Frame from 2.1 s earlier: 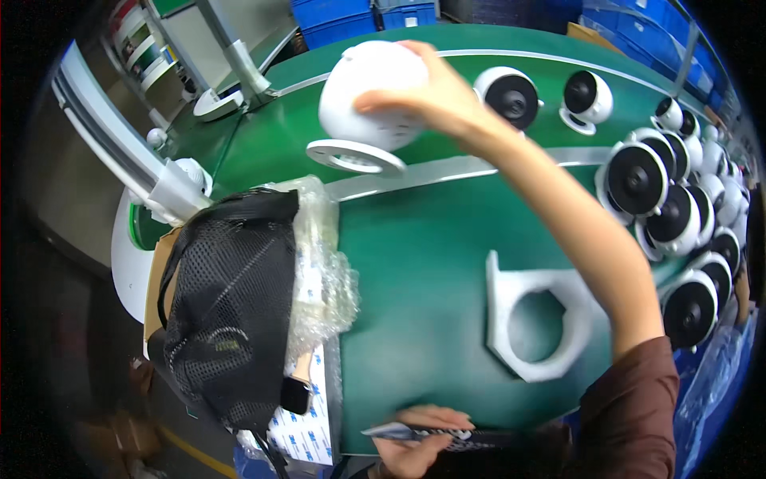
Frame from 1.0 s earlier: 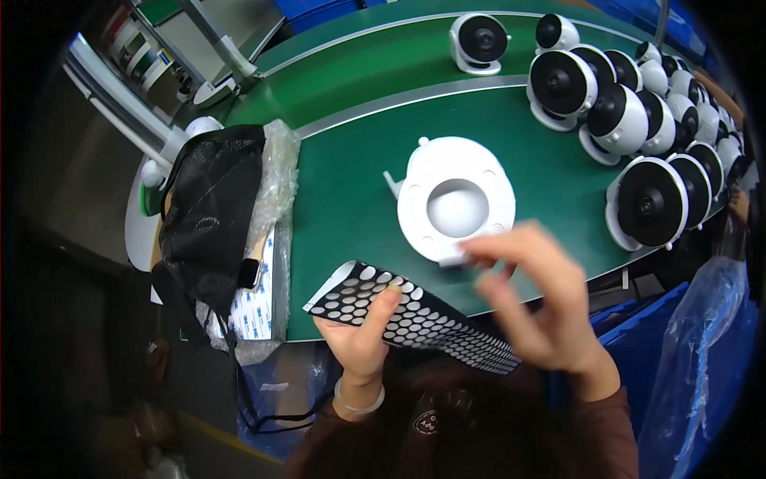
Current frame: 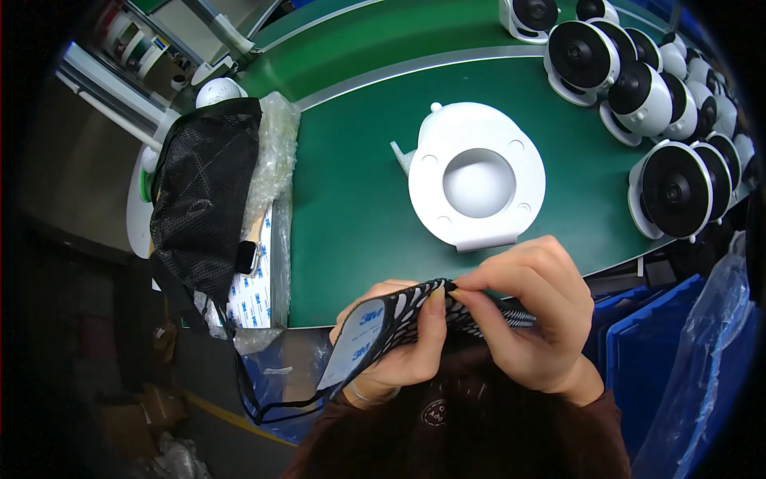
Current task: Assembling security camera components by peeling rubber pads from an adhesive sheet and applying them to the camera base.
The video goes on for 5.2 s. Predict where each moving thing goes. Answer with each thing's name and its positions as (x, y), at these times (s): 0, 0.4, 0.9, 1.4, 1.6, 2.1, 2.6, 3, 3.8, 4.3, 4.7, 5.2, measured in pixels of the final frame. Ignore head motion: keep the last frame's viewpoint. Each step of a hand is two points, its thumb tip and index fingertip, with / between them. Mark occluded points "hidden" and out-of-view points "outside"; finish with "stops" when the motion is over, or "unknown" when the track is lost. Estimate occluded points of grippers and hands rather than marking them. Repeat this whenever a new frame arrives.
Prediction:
black adhesive pad sheet: (413, 317) (407, 317) (407, 311) (420, 258) (413, 260) (406, 262) (397, 288) (411, 306) (436, 274) (433, 273) (431, 275) (426, 293)
small black rubber pad: (451, 286) (449, 288) (444, 283) (469, 230) (463, 229) (458, 229) (462, 238) stops
small black rubber pad: hidden hidden hidden hidden hidden hidden (446, 284) (451, 292) (530, 220) (533, 217) stops
left hand: (438, 288)/(423, 285) (439, 295)/(426, 287) (430, 295)/(421, 283) (435, 253)/(425, 225) (434, 254)/(426, 230) (434, 261)/(424, 234) (419, 286)/(377, 250) (435, 296)/(384, 264) (432, 253)/(415, 234) (439, 258)/(417, 235) (437, 259)/(413, 233) (430, 273)/(406, 244)
right hand: (476, 288)/(481, 283) (468, 290)/(473, 283) (468, 285)/(465, 277) (493, 230)/(492, 220) (488, 226)/(487, 218) (482, 219)/(487, 204) (460, 292)/(467, 278) (471, 297)/(479, 288) (545, 219)/(550, 215) (543, 214)/(550, 210) (545, 220)/(549, 214) (591, 212)/(599, 189)

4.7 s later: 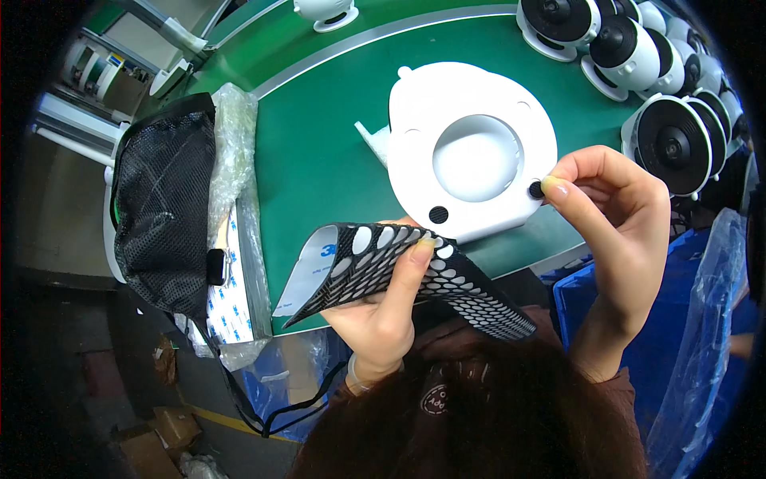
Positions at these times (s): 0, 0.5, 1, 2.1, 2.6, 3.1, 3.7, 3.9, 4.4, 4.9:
black adhesive pad sheet: (419, 266) (415, 287) (406, 290) (419, 307) (412, 270) (408, 260) (390, 290) (398, 294) (401, 303) (380, 230)
small black rubber pad: hidden hidden (460, 276) (467, 277) (529, 118) (523, 113) (521, 115) (521, 115) (521, 115) hidden
small black rubber pad: hidden hidden hidden hidden hidden hidden (455, 279) (461, 276) (456, 273) (437, 148)
left hand: (423, 245)/(390, 218) (416, 262)/(383, 233) (438, 283)/(416, 259) (448, 286)/(416, 257) (428, 238)/(402, 225) (435, 245)/(412, 222) (423, 284)/(379, 249) (436, 283)/(366, 242) (441, 279)/(398, 251) (388, 213)/(374, 171)
right hand: (548, 185)/(550, 177) (598, 172)/(602, 145) (474, 293)/(480, 276) (489, 278)/(502, 273) (558, 113)/(553, 117) (542, 98)/(545, 94) (467, 293)/(464, 273) (482, 276)/(484, 263) (480, 274)/(492, 269) (478, 133)/(478, 126)

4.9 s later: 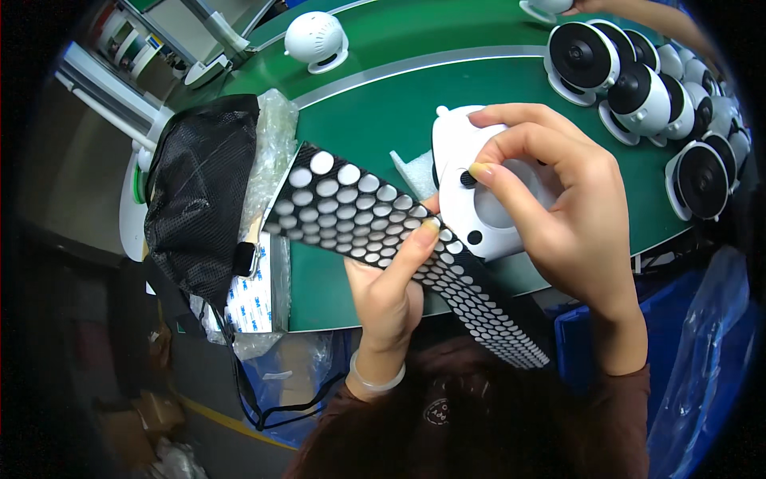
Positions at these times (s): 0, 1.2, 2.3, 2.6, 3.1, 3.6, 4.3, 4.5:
white round security camera: (491, 180) (408, 34) (336, 40) (370, 20) stops
white round security camera: (316, 41) (316, 41) (316, 41) outside outside (471, 173) (466, 170) (466, 170)
black adhesive pad sheet: (409, 243) (343, 274) (343, 288) (345, 295) (357, 283) (431, 264) (385, 286) (402, 294)
small black rubber pad: (475, 237) (377, 61) hidden hidden hidden hidden hidden hidden
small black rubber pad: (468, 178) (375, 26) hidden hidden hidden hidden hidden hidden
left hand: (419, 228)/(409, 191) (340, 259)/(343, 238) (370, 291)/(380, 282) (358, 294)/(370, 287) (364, 277)/(374, 255) (452, 268)/(426, 201) (395, 270)/(375, 243) (422, 288)/(392, 254)
right hand: (502, 169)/(504, 164) (394, 20)/(394, 19) (362, 74)/(364, 75) (414, 32)/outside outside (484, 130)/(505, 141) (455, 293)/(462, 279) (457, 291)/(462, 277)

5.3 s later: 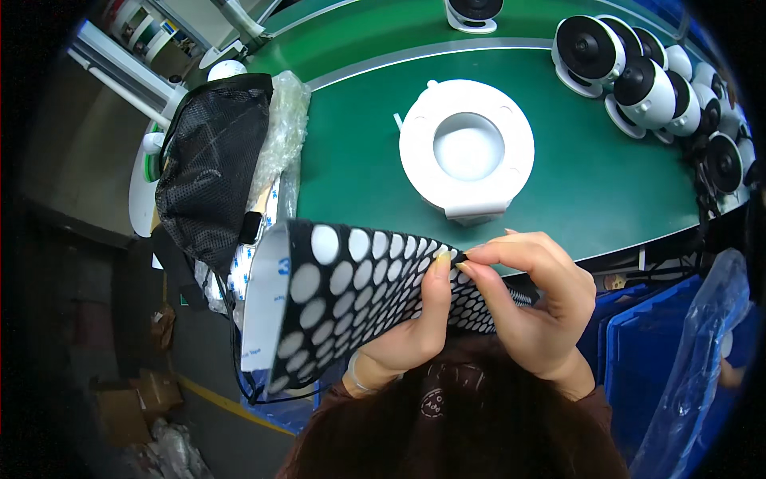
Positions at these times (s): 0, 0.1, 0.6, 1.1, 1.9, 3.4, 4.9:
white round security camera: (467, 147) (467, 147) (467, 147) (483, 150) (479, 150) (481, 157) (487, 156)
black adhesive pad sheet: (401, 287) (389, 298) (399, 279) (393, 239) (388, 239) (408, 300) (410, 251)
small black rubber pad: (461, 259) (448, 265) (452, 254) (474, 192) (472, 201) (435, 199) (435, 199)
small black rubber pad: hidden hidden hidden hidden hidden (461, 264) (544, 189)
left hand: (448, 270)/(431, 239) (440, 273)/(416, 244) (435, 262)/(382, 228) (410, 231)/(403, 191) (412, 233)/(396, 193) (439, 290)/(377, 234) (424, 232)/(338, 191)
right hand: (476, 269)/(482, 253) (471, 271)/(478, 256) (474, 264)/(478, 251) (506, 187)/(502, 178) (497, 187)/(506, 177) (480, 269)/(492, 261) (555, 184)/(556, 181)

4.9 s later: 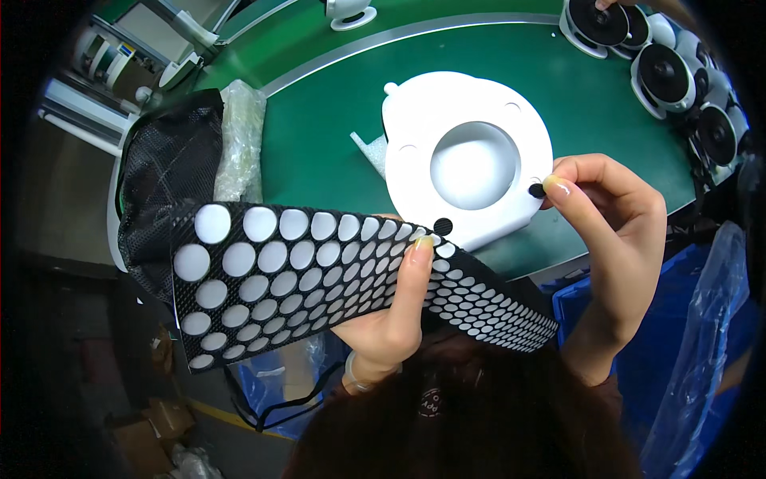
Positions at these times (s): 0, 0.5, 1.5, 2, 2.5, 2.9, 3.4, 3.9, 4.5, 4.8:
white round security camera: (468, 157) (467, 159) (469, 158) (470, 160) (460, 169) (436, 147) (427, 149) stops
black adhesive pad sheet: (389, 273) (379, 272) (380, 273) (388, 286) (410, 289) (386, 246) (355, 245) (352, 335) (516, 396) (516, 396)
small black rubber pad: (537, 190) (542, 189) (540, 185) (540, 188) (538, 178) (505, 159) (496, 174) (462, 249) (493, 268) (505, 255)
left hand: (403, 250)/(300, 215) (432, 245)/(342, 222) (436, 256)/(382, 216) (432, 258)/(411, 226) (444, 269)/(425, 232) (407, 236)/(388, 188) (387, 229)/(368, 187) (436, 359)/(439, 341) (457, 331)/(451, 315) (454, 300)/(448, 307)
right hand: (550, 185)/(550, 180) (562, 178)/(557, 171) (555, 179)/(561, 172) (550, 202)/(562, 181) (553, 187)/(559, 174) (521, 176)/(531, 163) (519, 188)/(520, 179) (493, 261)/(489, 259) (498, 272)/(497, 253) (513, 256)/(513, 244)

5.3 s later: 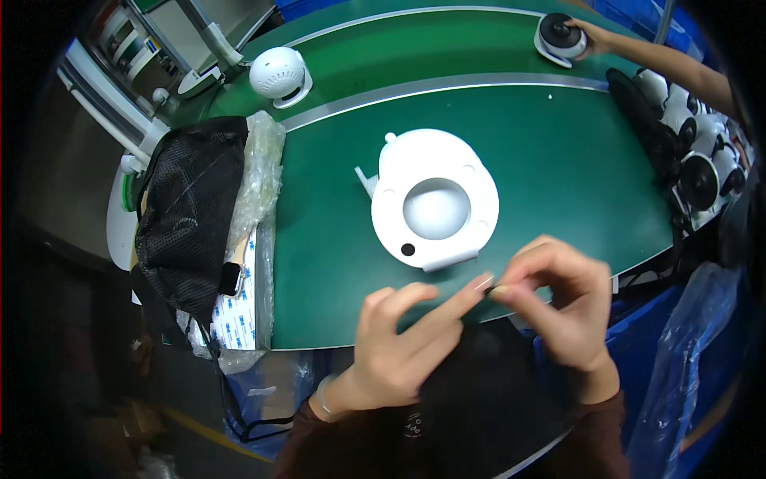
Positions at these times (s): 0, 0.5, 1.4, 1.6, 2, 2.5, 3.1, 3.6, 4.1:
black adhesive pad sheet: (493, 401) (379, 284) (354, 308) (362, 311) (377, 320) (391, 330) (394, 325) (369, 282) (363, 279)
small black rubber pad: (490, 291) (490, 228) (485, 233) stops
small black rubber pad: hidden hidden hidden hidden (442, 300) (440, 299) (444, 296) (483, 184) (485, 181)
left hand: (443, 327)/(438, 330) (394, 279)/(384, 237) (372, 289)/(368, 266) (394, 305)/(354, 263) (405, 309)/(304, 264) (425, 309)/(380, 280) (432, 303)/(407, 279) (389, 261)/(369, 240) (393, 259)/(372, 238)
right hand: (500, 285)/(505, 277) (504, 224)/(509, 224) (531, 242)/(535, 220) (460, 309)/(460, 294) (461, 308)/(467, 298) (458, 305)/(466, 295) (464, 303)/(472, 293) (504, 178)/(505, 180) (496, 176)/(505, 177)

